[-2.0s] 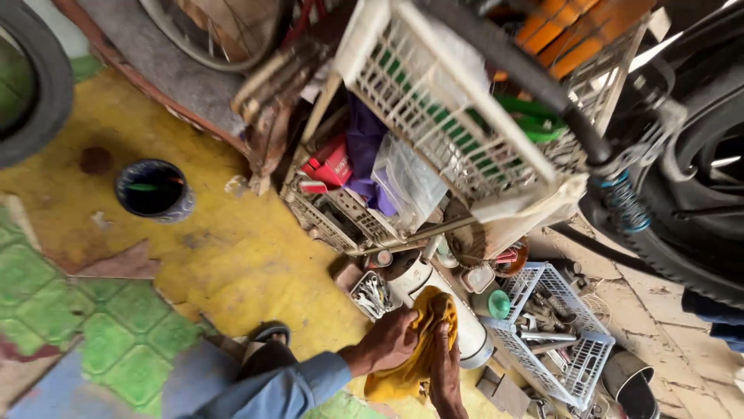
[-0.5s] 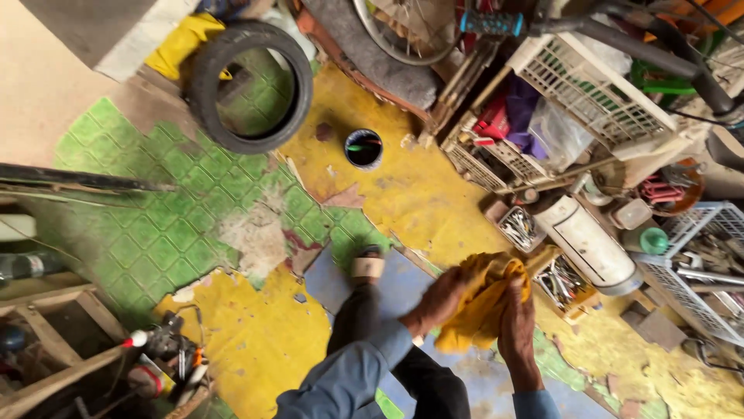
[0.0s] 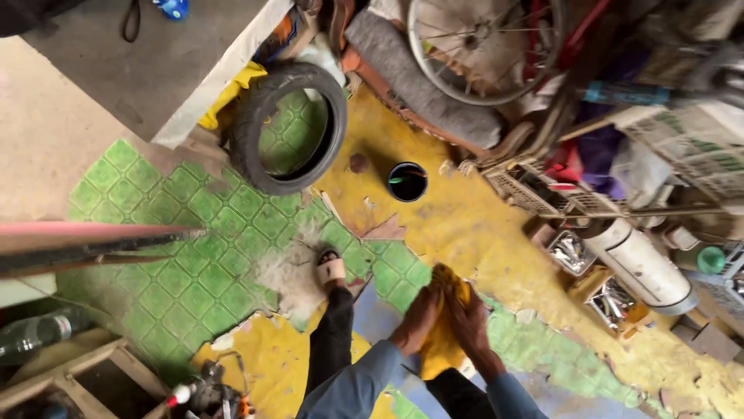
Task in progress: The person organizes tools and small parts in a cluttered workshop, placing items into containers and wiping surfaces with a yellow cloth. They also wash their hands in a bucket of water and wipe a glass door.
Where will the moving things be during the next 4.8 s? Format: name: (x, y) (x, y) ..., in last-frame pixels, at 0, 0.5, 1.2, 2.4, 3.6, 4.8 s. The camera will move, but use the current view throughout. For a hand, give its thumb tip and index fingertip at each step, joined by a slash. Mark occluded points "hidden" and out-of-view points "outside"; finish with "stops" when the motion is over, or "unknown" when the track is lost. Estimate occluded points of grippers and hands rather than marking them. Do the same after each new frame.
yellow cloth: (443, 324) (359, 253) (364, 256) (349, 257) (212, 269) (51, 207)
small black bucket with brushes: (407, 182) (407, 182) (407, 182) (354, 186) (164, 202) outside
wooden door with pink strip: (76, 242) (76, 242) (76, 242) (76, 242) outside outside
left hand: (437, 285)/(445, 285) (354, 241)/(354, 239) (359, 246)/(352, 245) (349, 235)/(346, 225) (45, 273)/(36, 266) outside
right hand: (447, 287)/(447, 276) (373, 233)/(375, 234) (413, 201)/(414, 210) (361, 205)/(366, 219) (191, 215)/(210, 228) (16, 160)/(42, 167)

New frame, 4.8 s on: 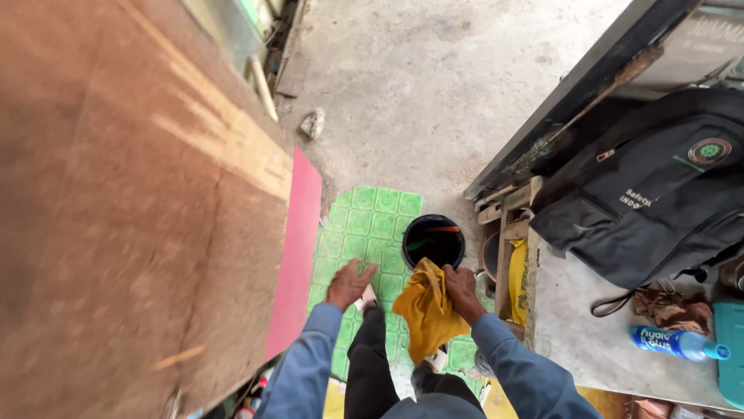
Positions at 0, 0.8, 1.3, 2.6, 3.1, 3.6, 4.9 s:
yellow cloth: (428, 310) (400, 208) (426, 133) (478, 123) (490, 138) (492, 122) (443, 111)
small black bucket with brushes: (432, 243) (421, 157) (466, 117) (503, 144) (509, 161) stops
left hand: (374, 268)/(355, 261) (382, 150)/(373, 157) (401, 98)/(394, 109) (439, 79)/(429, 88) (437, 90)/(426, 98) (443, 93)/(434, 102) (468, 96)/(466, 120)
right hand: (445, 267)/(449, 284) (429, 174)/(425, 189) (462, 121)/(453, 126) (500, 133)/(496, 135) (509, 148)/(507, 144) (517, 136)/(511, 132) (441, 121)/(443, 143)

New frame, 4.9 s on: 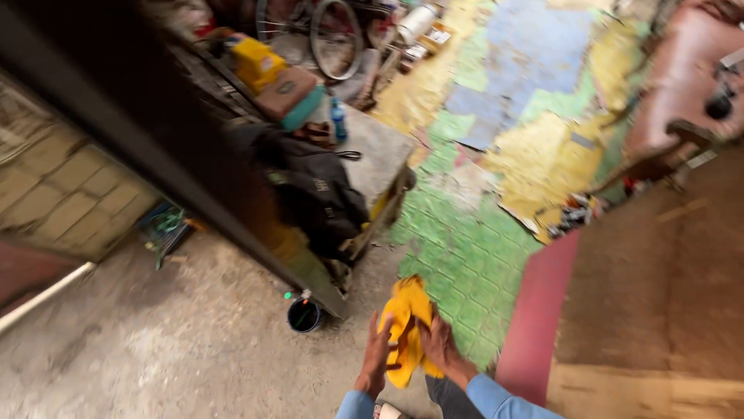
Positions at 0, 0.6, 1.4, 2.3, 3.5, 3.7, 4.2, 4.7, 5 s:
yellow cloth: (407, 329) (457, 250) (380, 157) (352, 107) (380, 131) (381, 149) (382, 150) (387, 139) (403, 129)
blue plastic water bottle: (338, 120) (338, 120) (338, 120) (318, 133) (305, 140) (305, 139) (305, 139) hidden hidden
left hand: (390, 319)/(385, 315) (445, 241)/(447, 245) (369, 166)/(354, 169) (329, 131)/(311, 131) (321, 145)/(294, 146) (350, 145)/(328, 145) (392, 171)/(379, 150) (406, 155)/(382, 143) (441, 122)/(424, 120)
right hand: (412, 320)/(417, 302) (450, 273)/(449, 240) (374, 194)/(364, 175) (348, 130)/(336, 116) (368, 158)/(362, 139) (373, 184)/(360, 167) (451, 181)/(454, 181) (524, 194)/(529, 202) (535, 150)/(537, 154)

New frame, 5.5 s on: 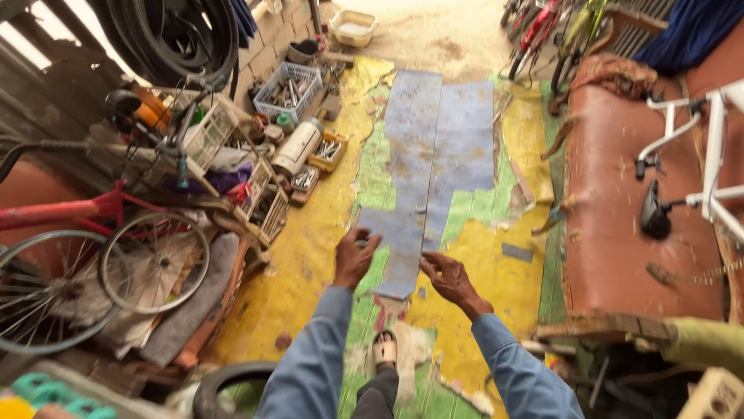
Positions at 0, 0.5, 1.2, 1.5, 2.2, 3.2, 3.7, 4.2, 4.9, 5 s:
left hand: (379, 238)/(369, 233) (406, 127)/(440, 139) (488, 36)/(504, 47) (474, 22)/(486, 38) outside/(453, 7) outside outside outside outside/(366, 0) (361, 2)/(366, 10)
right hand: (424, 265)/(426, 255) (491, 134)/(459, 136) (508, 44)/(504, 52) (509, 32)/(501, 43) outside/(465, 10) outside outside outside (363, 0)/(363, 4) (361, 10)/(359, 12)

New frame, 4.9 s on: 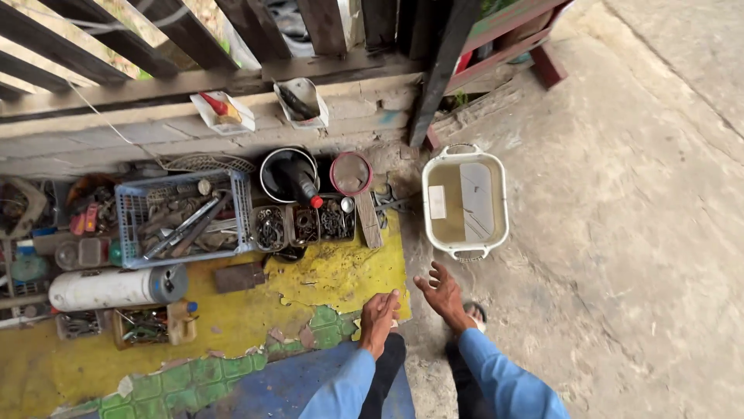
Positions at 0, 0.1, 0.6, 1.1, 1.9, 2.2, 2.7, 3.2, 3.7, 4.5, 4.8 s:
bunch of dark rubber scraps: (387, 203) (387, 203) (387, 203) (376, 210) (387, 259) (390, 277) (397, 255) (303, 337) outside outside outside
left hand: (395, 292)/(396, 303) (393, 286)/(394, 294) (387, 267)/(386, 269) (379, 267)/(377, 269) (382, 269)/(398, 269) (386, 265)/(386, 259) (389, 256)/(393, 247) (291, 338)/(305, 319) outside outside outside
right hand: (415, 278)/(435, 262) (410, 267)/(429, 249) (389, 227)/(399, 198) (378, 224)/(373, 210) (392, 267)/(398, 263) (400, 287)/(406, 287) (397, 259)/(387, 231) (314, 331)/(319, 328) outside outside outside

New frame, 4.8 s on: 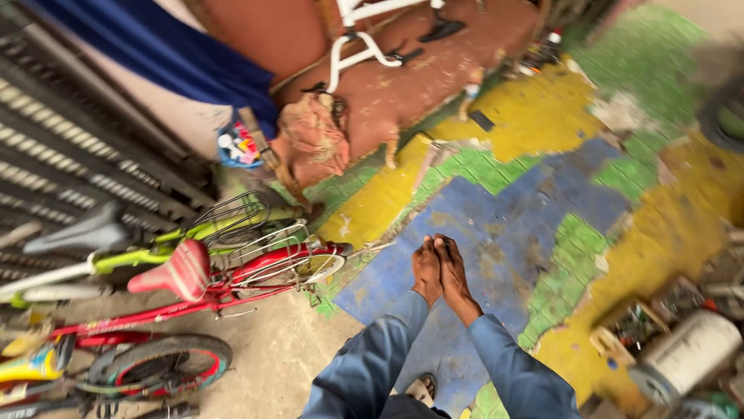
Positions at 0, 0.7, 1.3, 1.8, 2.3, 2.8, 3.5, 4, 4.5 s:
bunch of dark rubber scraps: (437, 244) (275, 176) (228, 189) (223, 157) (196, 120) hidden hidden hidden hidden
dirty pinkish rag: (314, 134) (314, 134) (314, 134) (314, 134) (314, 134) (317, 132) (311, 158) (291, 124) (288, 99)
left hand: (427, 232)/(444, 241) (265, 170)/(280, 172) (220, 194)/(237, 184) (214, 184)/(233, 188) (213, 185)/(237, 189) (237, 162)/(255, 172) (284, 150)/(294, 155) (267, 93)/(270, 111) (246, 111)/(250, 126)
right hand: (439, 241)/(433, 239) (284, 176)/(286, 179) (238, 195)/(236, 191) (228, 159)/(215, 152) (256, 147)/(254, 145) (303, 131)/(305, 123) (297, 143)/(296, 143) (299, 110)/(304, 115) (261, 77)/(268, 80)

